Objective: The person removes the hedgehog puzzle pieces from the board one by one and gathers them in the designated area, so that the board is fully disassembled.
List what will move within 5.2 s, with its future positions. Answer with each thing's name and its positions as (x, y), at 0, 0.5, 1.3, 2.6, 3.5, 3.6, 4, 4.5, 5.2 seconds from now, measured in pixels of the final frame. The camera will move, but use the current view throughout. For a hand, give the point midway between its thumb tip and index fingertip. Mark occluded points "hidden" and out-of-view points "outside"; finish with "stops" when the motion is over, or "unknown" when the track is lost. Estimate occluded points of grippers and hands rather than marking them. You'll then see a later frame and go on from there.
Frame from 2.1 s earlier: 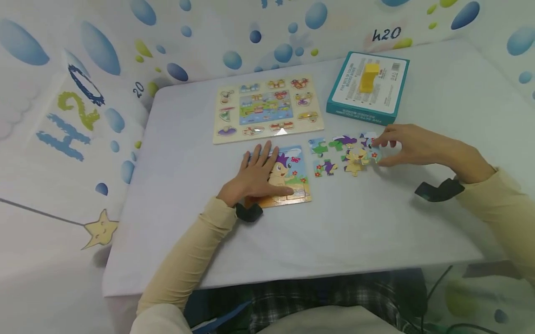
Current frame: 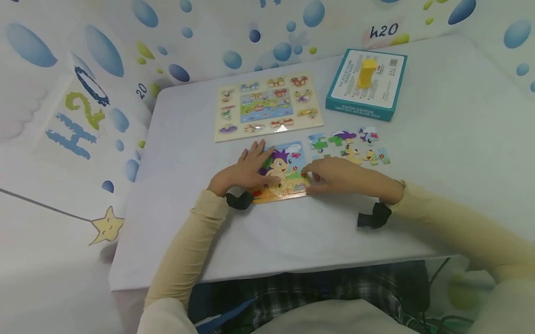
green and orange corner jigsaw piece: (298, 186) (296, 185) (297, 182) (394, 183) (391, 180) (385, 183) stops
right hand: (300, 183) (296, 187) (294, 183) (390, 189) (386, 179) (380, 173) (313, 173) (278, 188) (275, 188)

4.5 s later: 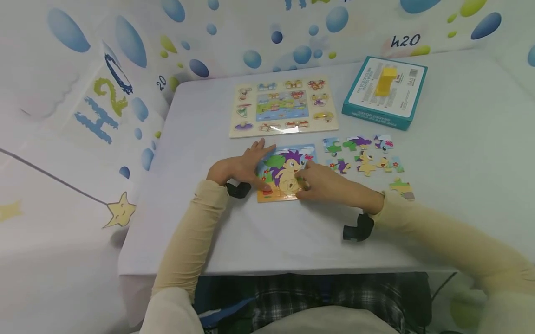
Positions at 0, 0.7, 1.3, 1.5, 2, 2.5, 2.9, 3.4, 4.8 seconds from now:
yellow hedgehog belly jigsaw piece: (288, 187) (289, 186) (302, 185) (330, 189) (370, 188) stops
right hand: (289, 187) (287, 186) (302, 187) (329, 190) (370, 190) (372, 193) (372, 192) (368, 190) (271, 191)

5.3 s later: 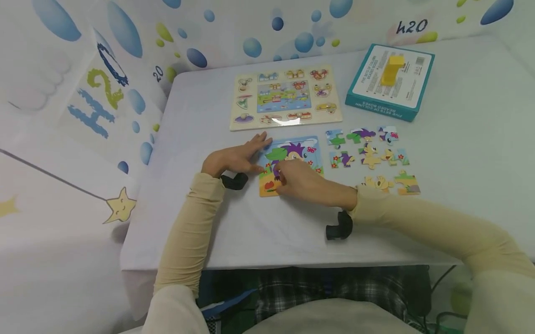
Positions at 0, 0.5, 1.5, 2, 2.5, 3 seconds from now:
orange corner jigsaw piece with red fruit: (269, 183) (274, 183) (348, 187) (345, 188) (346, 188) hidden
right hand: (269, 183) (278, 182) (348, 192) stops

